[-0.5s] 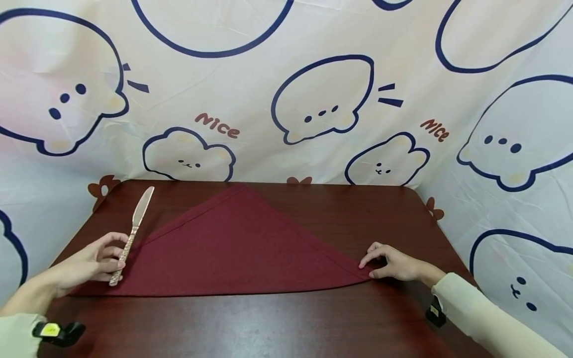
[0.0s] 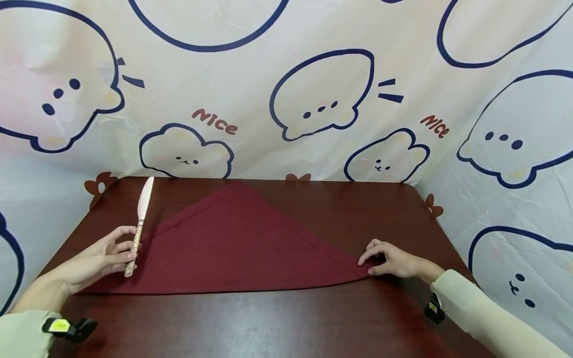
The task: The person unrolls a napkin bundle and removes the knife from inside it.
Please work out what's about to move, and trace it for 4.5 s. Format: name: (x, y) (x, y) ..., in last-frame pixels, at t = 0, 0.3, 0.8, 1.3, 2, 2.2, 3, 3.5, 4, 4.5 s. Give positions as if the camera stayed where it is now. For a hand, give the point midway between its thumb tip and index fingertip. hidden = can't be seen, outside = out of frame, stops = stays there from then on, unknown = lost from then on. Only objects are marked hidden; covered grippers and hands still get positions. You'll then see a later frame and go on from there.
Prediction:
copper-colored table knife: (140, 227) (148, 225) (158, 223) (178, 220) (203, 220) (210, 220) (239, 221) (256, 217) (275, 216) (291, 211)
left hand: (131, 244) (139, 242) (154, 240) (174, 236) (198, 235) (205, 236) (234, 235) (251, 232) (271, 229) (287, 222)

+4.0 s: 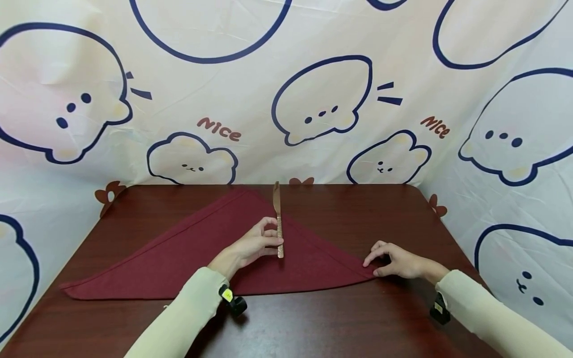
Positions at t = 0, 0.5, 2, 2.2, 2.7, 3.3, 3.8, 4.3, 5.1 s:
copper-colored table knife: (279, 219) (295, 214) (326, 211) (330, 213) (328, 213) (331, 216) stops
left hand: (276, 232) (291, 225) (324, 222) (327, 224) (327, 225) (328, 226) (330, 228) (330, 224) (326, 227)

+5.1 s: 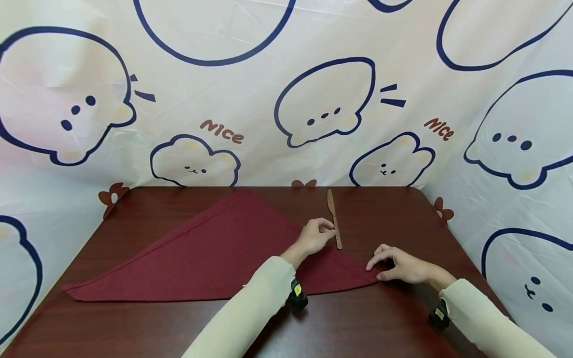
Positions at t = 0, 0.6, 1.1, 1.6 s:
left hand: (329, 230) (318, 240) (296, 246) (270, 251)

